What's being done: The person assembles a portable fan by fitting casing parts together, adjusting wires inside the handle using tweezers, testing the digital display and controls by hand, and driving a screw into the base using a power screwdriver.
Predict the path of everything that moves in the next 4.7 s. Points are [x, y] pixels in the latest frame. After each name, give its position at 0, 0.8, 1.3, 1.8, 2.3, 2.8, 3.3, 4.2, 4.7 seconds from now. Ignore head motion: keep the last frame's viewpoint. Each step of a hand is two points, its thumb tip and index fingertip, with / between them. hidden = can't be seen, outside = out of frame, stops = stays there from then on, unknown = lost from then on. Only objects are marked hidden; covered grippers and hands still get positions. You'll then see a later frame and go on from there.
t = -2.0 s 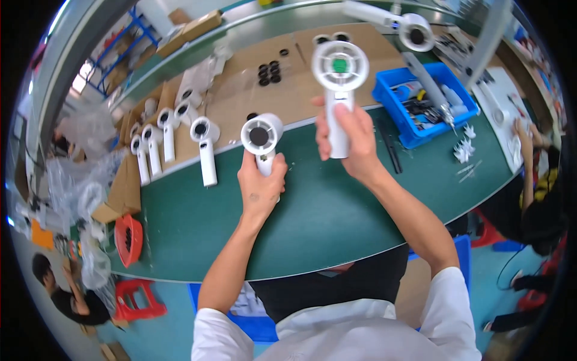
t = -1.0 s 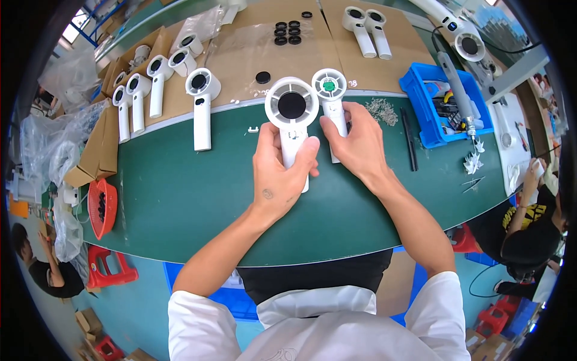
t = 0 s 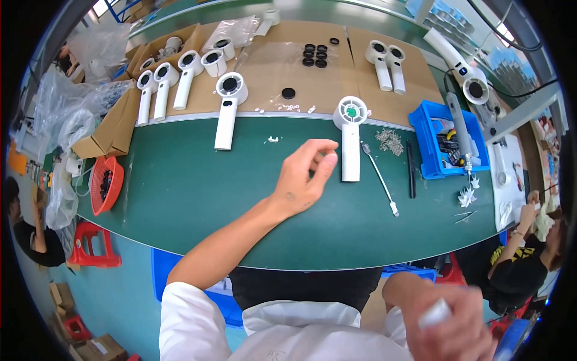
white handheld fan with black centre cap: [436, 314] [470, 305] [344, 138] [343, 144] [314, 167] [275, 198] [229, 234] [329, 157] [326, 159]
left hand: [329, 159]/[331, 148] [335, 160]/[337, 149] [311, 148]/[313, 119] [308, 145]/[308, 111] [303, 145]/[306, 125] [302, 143]/[306, 128] [307, 144]/[314, 130] [312, 152]/[323, 149] [308, 151]/[323, 156]
right hand: [430, 354]/[444, 357] [482, 327]/[482, 305] [367, 142]/[336, 151] [334, 158]/[327, 153] [206, 306]/[223, 274] [193, 290]/[198, 266] [198, 306]/[207, 290] [323, 178]/[309, 156] [317, 176]/[309, 162]

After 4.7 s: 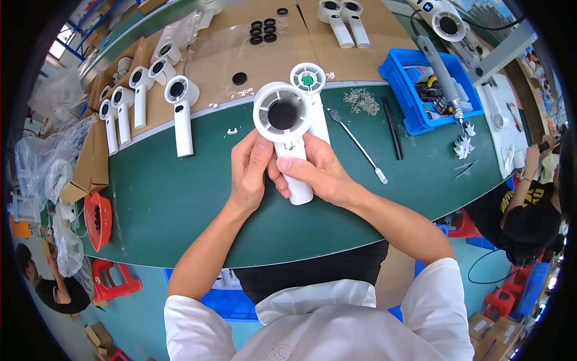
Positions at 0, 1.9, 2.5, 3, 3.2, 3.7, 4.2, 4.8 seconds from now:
white handheld fan with black centre cap: [288, 140] [272, 139] [271, 139] [269, 138] [274, 139] [293, 111] [317, 92] [303, 103]
left hand: [264, 137]/[287, 136] [244, 129]/[245, 100] [242, 129]/[244, 101] [241, 129]/[244, 104] [243, 129]/[247, 102] [244, 121]/[252, 106] [272, 143]/[283, 135] [290, 145]/[277, 122]
right hand: [280, 162]/[270, 148] [278, 153]/[261, 135] [282, 150]/[261, 136] [291, 136]/[259, 136] [295, 128]/[262, 142] [317, 111]/[269, 120] [341, 88]/[298, 85] [318, 117]/[288, 83]

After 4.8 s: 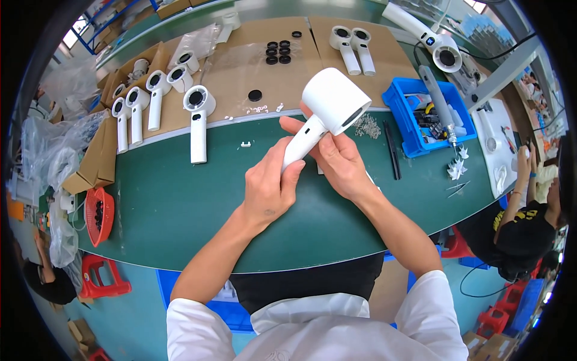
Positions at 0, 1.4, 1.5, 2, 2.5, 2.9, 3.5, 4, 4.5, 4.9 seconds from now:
white handheld fan with exposed green circuit board: [322, 125] [322, 125] [322, 125] [322, 125] [322, 125] [322, 125] [322, 125] [321, 123] [293, 161] [295, 162]
white handheld fan with black centre cap: [317, 125] [122, 176] stops
white handheld fan with black cap and handle display: [198, 120] [198, 120] [198, 120] [198, 120] [199, 119] [207, 110] [206, 117] [207, 122] stops
left hand: [301, 161]/[290, 140] [128, 182]/[119, 183] [130, 183]/[120, 181] [138, 173]/[127, 164] [209, 122]/[188, 119] [223, 113]/[202, 111] [220, 120]/[200, 123] [211, 115]/[195, 111] [282, 159]/[271, 122] [285, 164]/[266, 123]
right hand: [330, 137]/[304, 105] [275, 192]/[264, 188] [278, 190]/[266, 186] [339, 111]/[346, 119] [314, 143]/[333, 129] [286, 330]/[282, 309] outside [307, 143]/[334, 131] [310, 157]/[284, 167] [313, 153]/[282, 173]

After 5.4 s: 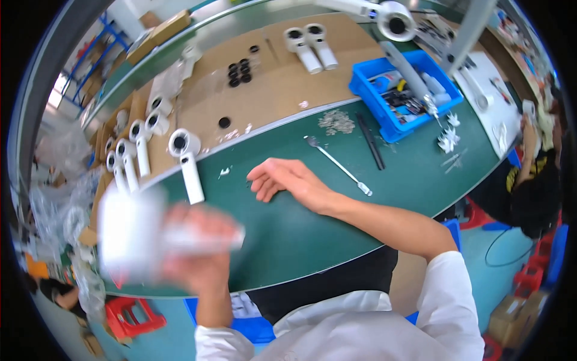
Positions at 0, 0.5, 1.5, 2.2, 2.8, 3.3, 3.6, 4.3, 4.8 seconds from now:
white handheld fan with exposed green circuit board: [158, 236] outside outside [254, 169] [252, 173] stops
right hand: [268, 163]/[252, 180] [256, 177]/[248, 195] [256, 177]/[249, 194] [268, 171]/[263, 157] [267, 174]/[262, 161] [264, 177]/[258, 167] [264, 177]/[259, 167] [264, 177]/[258, 167] [264, 177]/[255, 163]

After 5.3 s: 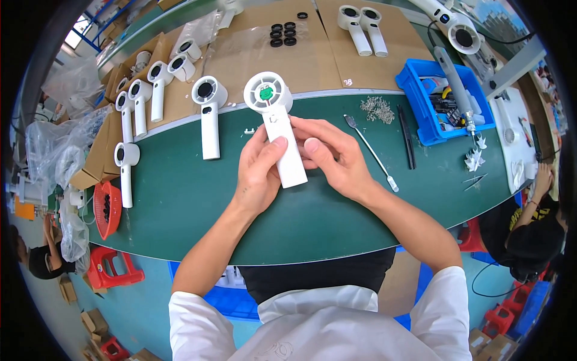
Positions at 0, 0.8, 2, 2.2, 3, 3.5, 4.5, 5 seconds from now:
white handheld fan with exposed green circuit board: [277, 123] [295, 130] [308, 212] [313, 205] [314, 214] [316, 220] stops
metal tweezers: [475, 180] [475, 180] [475, 180] [475, 180] [475, 180] [475, 180] [378, 249] [366, 253]
left hand: [280, 133]/[292, 119] [308, 160]/[306, 127] [331, 232]/[319, 217] [333, 225]/[323, 211] [335, 233]/[322, 215] [335, 238]/[322, 212] [338, 237]/[323, 221] [335, 237]/[320, 218]
right hand: [311, 144]/[292, 121] [315, 143]/[304, 116] [409, 151]/[406, 136] [396, 160]/[399, 145] [373, 201]/[376, 190] [483, 169]/[485, 187] [353, 241]/[356, 236] [337, 243]/[345, 237]

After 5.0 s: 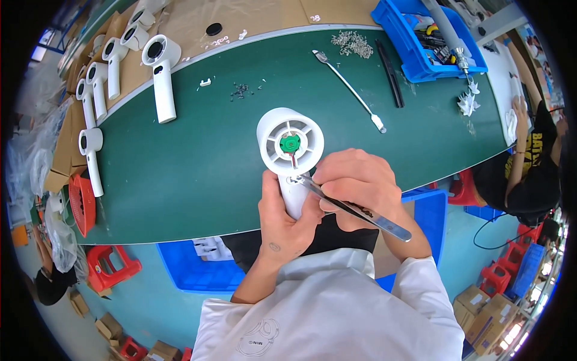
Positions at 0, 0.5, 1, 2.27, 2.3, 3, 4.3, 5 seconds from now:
metal tweezers: [354, 208] [344, 223] [343, 219] [341, 221] [341, 221] [343, 218] [348, 215] [341, 219]
right hand: [318, 198]/[326, 190] [310, 215]/[322, 194] [319, 200]/[323, 187] [314, 206]/[320, 195] [315, 205]/[320, 194] [322, 205]/[319, 195] [312, 205]/[324, 189] [316, 203]/[318, 190]

